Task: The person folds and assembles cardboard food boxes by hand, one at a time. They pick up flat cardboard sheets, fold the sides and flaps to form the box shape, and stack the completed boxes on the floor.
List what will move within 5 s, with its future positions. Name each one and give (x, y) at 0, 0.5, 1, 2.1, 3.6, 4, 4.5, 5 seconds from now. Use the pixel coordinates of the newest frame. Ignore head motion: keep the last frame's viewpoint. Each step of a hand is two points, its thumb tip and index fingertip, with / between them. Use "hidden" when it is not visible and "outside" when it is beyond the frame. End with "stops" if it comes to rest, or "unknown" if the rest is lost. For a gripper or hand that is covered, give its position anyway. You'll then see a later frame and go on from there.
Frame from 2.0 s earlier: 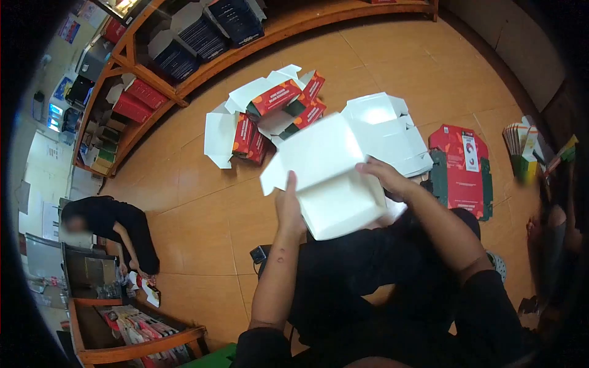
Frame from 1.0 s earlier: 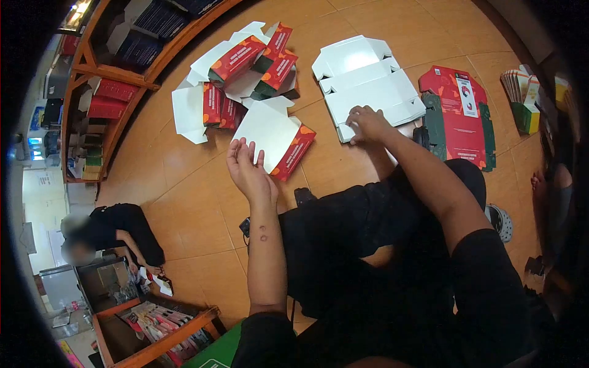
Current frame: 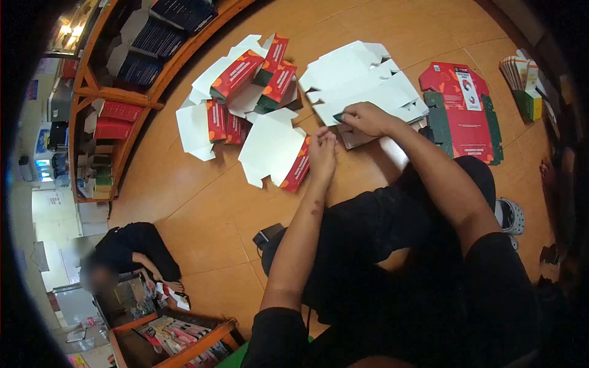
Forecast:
red and green cardboard food box: (357, 85) (325, 192) (271, 249) (276, 209) (321, 126) (354, 174) (341, 173) (343, 162)
left hand: (334, 137)/(331, 132) (246, 202)/(238, 201) (277, 246)/(282, 253) (259, 238)/(236, 218) (307, 158)/(299, 156) (346, 188)/(331, 173) (307, 166)/(303, 164) (298, 154)/(303, 153)
right hand: (342, 124)/(347, 120) (369, 186)/(362, 167) (303, 199)/(301, 207) (309, 172)/(313, 172) (365, 139)/(371, 124) (353, 177)/(346, 167) (355, 170)/(352, 159) (355, 147)/(370, 154)

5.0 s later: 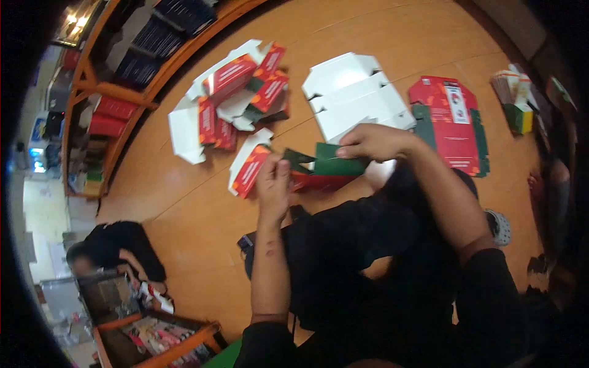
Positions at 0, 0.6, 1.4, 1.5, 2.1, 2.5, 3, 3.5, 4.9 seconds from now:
red and green cardboard food box: (324, 169) (331, 177) (330, 182) (333, 183) (332, 179) (314, 148) (320, 148) (303, 126) (231, 113)
left hand: (282, 160)/(288, 159) (321, 174)/(309, 168) (325, 178)/(319, 173) (330, 184)/(324, 183) (331, 180)/(324, 185) (294, 161)/(294, 170) (307, 164)/(302, 172) (319, 167)/(313, 159) (189, 198)/(182, 201)
right hand: (338, 155)/(352, 163) (338, 179)/(330, 172) (337, 174)/(332, 163) (336, 176)/(333, 165) (339, 176)/(340, 167) (344, 118)/(343, 117) (333, 130)/(338, 122) (325, 137)/(324, 129) (260, 92)/(265, 101)

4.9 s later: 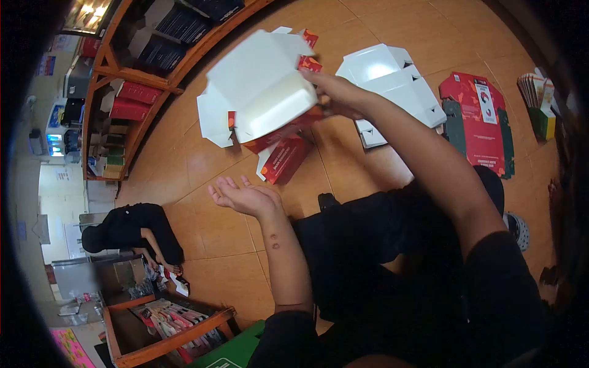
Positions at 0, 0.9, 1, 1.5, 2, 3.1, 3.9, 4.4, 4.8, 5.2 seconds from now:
red and green cardboard food box: (267, 97) (261, 148) stops
red and green cardboard food box: (391, 90) (389, 90) (385, 85) (351, 125) (381, 124) (407, 128) (394, 78) (350, 139) (350, 170) (352, 168)
red and green cardboard food box: hidden hidden hidden (383, 178) (382, 184) (344, 151) (388, 79) stops
left hand: (220, 180)/(211, 184) (241, 158)/(243, 152) (247, 157)/(249, 151) (355, 157)/(332, 140) (357, 173)/(337, 148) (323, 151)/(322, 139) (347, 150)/(305, 123) (326, 158)/(320, 158) (342, 166)/(348, 174) (347, 164)/(350, 173)
right hand: (299, 77)/(301, 86) (373, 139)/(376, 127) (368, 113)/(375, 112) (347, 152)/(337, 145) (349, 159)/(343, 147) (384, 104)/(376, 94) (387, 140)/(378, 134) (379, 111)/(377, 114) (358, 133)/(358, 138) (360, 148)/(361, 139)

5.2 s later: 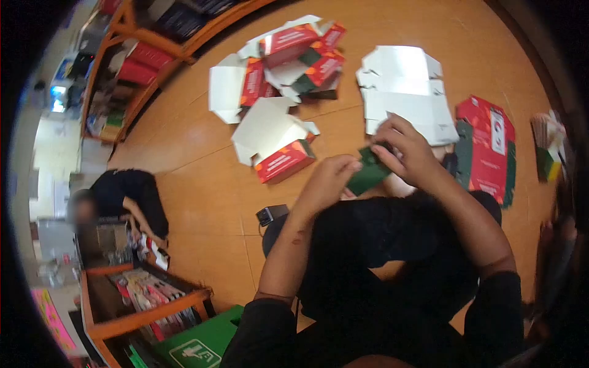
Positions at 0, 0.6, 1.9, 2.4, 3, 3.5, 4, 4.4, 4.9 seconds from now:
red and green cardboard food box: (370, 169) (337, 143) (360, 138) (361, 133) (373, 116) (383, 115) (353, 112) (349, 110) (392, 176)
left hand: (360, 164)/(361, 173) (323, 169)/(313, 155) (361, 150)/(355, 144) (357, 147)/(356, 144) (348, 142)/(320, 122) (344, 149)/(339, 135) (304, 135)/(305, 121) (307, 133)/(325, 130) (362, 157)/(360, 146)
right hand: (379, 151)/(381, 142) (407, 127)/(408, 130) (385, 154)/(388, 151) (384, 161)/(386, 156) (378, 158)/(379, 150) (416, 106)/(425, 91) (425, 94)/(407, 91) (422, 119)/(419, 95) (400, 177)/(405, 169)

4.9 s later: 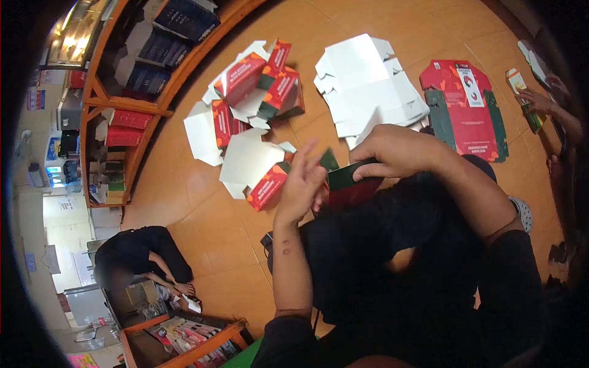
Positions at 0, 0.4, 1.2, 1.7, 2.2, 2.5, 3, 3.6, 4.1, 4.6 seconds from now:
red and green cardboard food box: (352, 177) (359, 183) (356, 187) (360, 196) (327, 158) (321, 145) (325, 141) (313, 104) (338, 146) (339, 139)
left hand: (322, 167)/(321, 156) (315, 165)/(322, 168) (328, 174)/(320, 177) (343, 186)/(332, 176) (277, 164)/(282, 181) (287, 164)/(288, 177) (312, 164)/(309, 172) (277, 170)/(258, 157) (289, 160)/(288, 149) (293, 157)/(300, 150)
right hand: (359, 175)/(365, 165) (361, 163)/(374, 173) (355, 174)/(367, 176) (351, 189)/(356, 189) (362, 102)/(378, 110) (340, 130)/(336, 116) (334, 142)/(333, 135) (353, 110)/(347, 105) (355, 108)/(349, 105) (350, 107)/(345, 113)

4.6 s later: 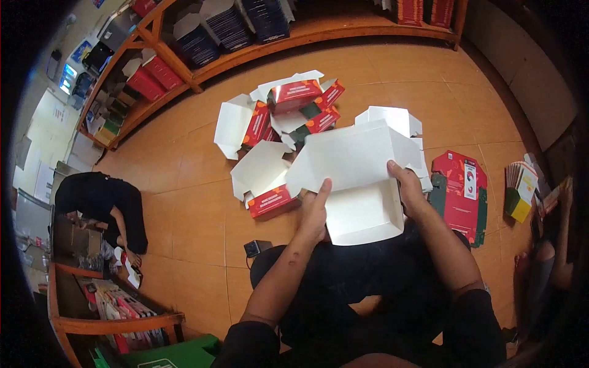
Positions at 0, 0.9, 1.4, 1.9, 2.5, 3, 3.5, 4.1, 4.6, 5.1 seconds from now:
red and green cardboard food box: (357, 184) (272, 146) (263, 160) stops
red and green cardboard food box: (396, 124) (396, 124) (396, 124) (367, 150) (337, 174) (395, 168) (415, 169) (465, 131) (375, 171) (378, 185)
red and green cardboard food box: hidden hidden hidden hidden hidden (382, 226) (363, 217) (366, 160) (398, 144) (398, 144)
left hand: (325, 182)/(328, 180) (258, 186)/(233, 183) (270, 176)/(263, 170) (279, 173)/(278, 169) (358, 182)/(350, 179) (368, 205)/(357, 187) (356, 208)/(358, 188) (341, 178)/(338, 176) (348, 208)/(345, 200) (346, 188)/(349, 193)
right hand: (389, 163)/(379, 165) (324, 150)/(327, 151) (363, 190)/(363, 175) (365, 180)/(367, 175) (364, 163)/(363, 165) (360, 194)/(355, 188) (362, 202)/(364, 193) (472, 136)/(472, 129) (386, 171)/(383, 172) (369, 173)/(373, 171)

